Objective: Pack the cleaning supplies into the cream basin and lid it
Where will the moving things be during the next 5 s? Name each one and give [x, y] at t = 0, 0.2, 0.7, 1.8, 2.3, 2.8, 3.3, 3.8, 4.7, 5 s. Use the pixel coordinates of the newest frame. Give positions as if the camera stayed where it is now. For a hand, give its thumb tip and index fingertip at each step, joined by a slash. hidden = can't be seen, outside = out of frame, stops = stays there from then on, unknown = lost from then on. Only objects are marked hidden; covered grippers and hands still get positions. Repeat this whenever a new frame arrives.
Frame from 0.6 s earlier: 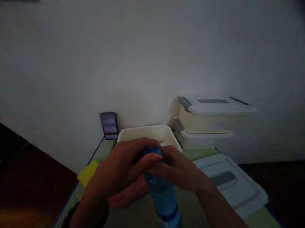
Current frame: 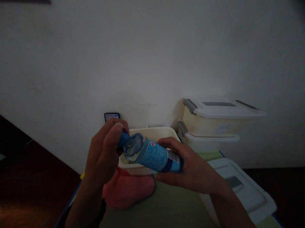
blue plastic bottle: [152, 154] [154, 147] [156, 150] [162, 137] [171, 136] [151, 148] [150, 148] [150, 147] [149, 148] [148, 149]
cream plastic basin: [151, 141] [151, 141] [151, 141] [151, 141] [152, 152] [150, 157] [153, 156] [153, 156] [151, 154] [151, 157]
left hand: [121, 124]/[126, 136] [131, 125]/[133, 132] [137, 126]/[137, 128] [154, 133]/[154, 126] [132, 134]/[131, 133] [133, 130]/[135, 132] [134, 131]/[135, 131] [133, 132]/[134, 131] [123, 134]/[128, 133] [104, 154]/[110, 151]
right hand: [156, 180]/[155, 146] [163, 164]/[163, 138] [165, 164]/[159, 146] [165, 153]/[161, 130] [160, 142]/[166, 138] [155, 157]/[151, 146] [154, 154]/[148, 144] [154, 153]/[151, 144] [155, 152]/[156, 146] [156, 156]/[156, 156]

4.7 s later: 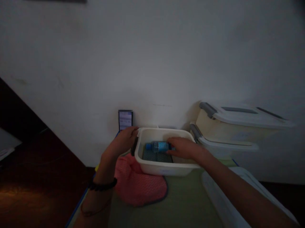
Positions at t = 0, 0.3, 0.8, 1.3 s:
left hand: [138, 131]/[141, 130] [118, 149]/[123, 146] [135, 135]/[134, 137] [145, 139]/[144, 135]
right hand: [168, 152]/[168, 146] [169, 156]/[168, 156] [182, 140]/[179, 137] [192, 148]/[189, 145]

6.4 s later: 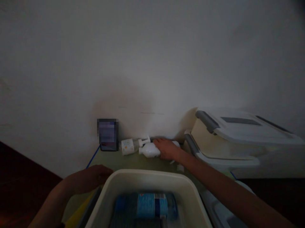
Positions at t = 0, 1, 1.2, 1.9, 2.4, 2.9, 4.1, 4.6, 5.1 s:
cream plastic basin: [149, 203] [131, 186] [127, 182] [146, 176] [145, 179] [144, 196] [152, 176] [148, 174] [148, 176]
yellow and green sponge: [80, 214] [80, 214] [80, 214] [80, 214] [80, 214] [80, 214] hidden [76, 207] [63, 208]
right hand: [162, 157]/[154, 145] [167, 147]/[161, 142] [212, 140]/[182, 138] outside outside outside/[176, 221] [186, 170]/[181, 153] [182, 167]/[177, 152] [182, 167]/[178, 153]

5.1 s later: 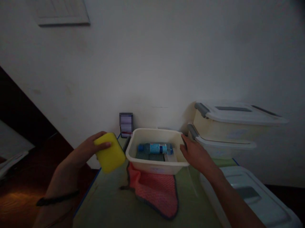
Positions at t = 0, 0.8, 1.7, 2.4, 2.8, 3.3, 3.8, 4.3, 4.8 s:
cream plastic basin: [157, 152] [155, 146] [156, 153] [157, 153] [154, 146] [154, 146] [154, 146] [154, 146] [155, 148]
yellow and green sponge: [110, 153] [154, 125] [150, 150] [152, 142] [150, 131] [150, 133] [152, 135] [161, 145] [161, 148]
left hand: [114, 140]/[113, 137] [146, 130]/[147, 133] [141, 130]/[143, 128] [141, 130]/[142, 128] [150, 145]/[150, 126] [150, 141]/[149, 130] [150, 138]/[152, 129] [145, 130]/[145, 127] [141, 131]/[141, 132]
right hand: [183, 145]/[181, 137] [162, 143]/[163, 119] [160, 163]/[153, 150] [158, 148]/[152, 141] [158, 144]/[158, 124] [160, 142]/[156, 131] [162, 140]/[159, 131] [171, 150]/[166, 144] [171, 150]/[165, 145]

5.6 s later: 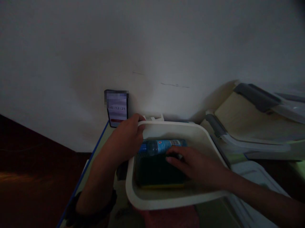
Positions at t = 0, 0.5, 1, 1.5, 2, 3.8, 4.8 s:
cream plastic basin: [174, 166] [173, 166] [172, 165] [173, 163] [194, 178] [227, 219] [227, 223]
yellow and green sponge: [161, 171] [158, 170] [150, 171] [163, 168] stops
pink cloth with grey trim: [167, 218] [167, 218] [167, 218] [167, 218] [167, 218] [167, 218] [156, 206]
left hand: [143, 125]/[145, 123] [144, 125]/[146, 125] [143, 125]/[145, 125] [144, 124]/[143, 125] [153, 133]/[149, 125] [133, 169]/[132, 177] [162, 224]/[164, 203]
right hand: [168, 159]/[166, 161] [172, 184]/[159, 163] [154, 185]/[139, 178] [189, 154]/[176, 149] [198, 181]/[184, 170] [210, 200]/[212, 190] [191, 221]/[178, 219]

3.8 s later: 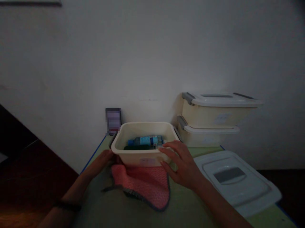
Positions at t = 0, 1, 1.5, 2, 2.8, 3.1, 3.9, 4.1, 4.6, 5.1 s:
yellow and green sponge: hidden [145, 182] [147, 184] [156, 174] [151, 129] [151, 130] [160, 127] [161, 127] [161, 138] [165, 135]
pink cloth with grey trim: [143, 184] [132, 173] [134, 178] [137, 183] [135, 175] stops
left hand: [118, 149]/[120, 162] [134, 184]/[140, 176] unknown
right hand: [164, 163]/[160, 151] [153, 179]/[145, 179] [151, 197]/[143, 170] [154, 192]/[150, 163] [156, 141]/[150, 120] [154, 138]/[151, 121] [165, 138]/[167, 122] [165, 139]/[168, 123] [160, 143]/[159, 129] [166, 139]/[160, 129]

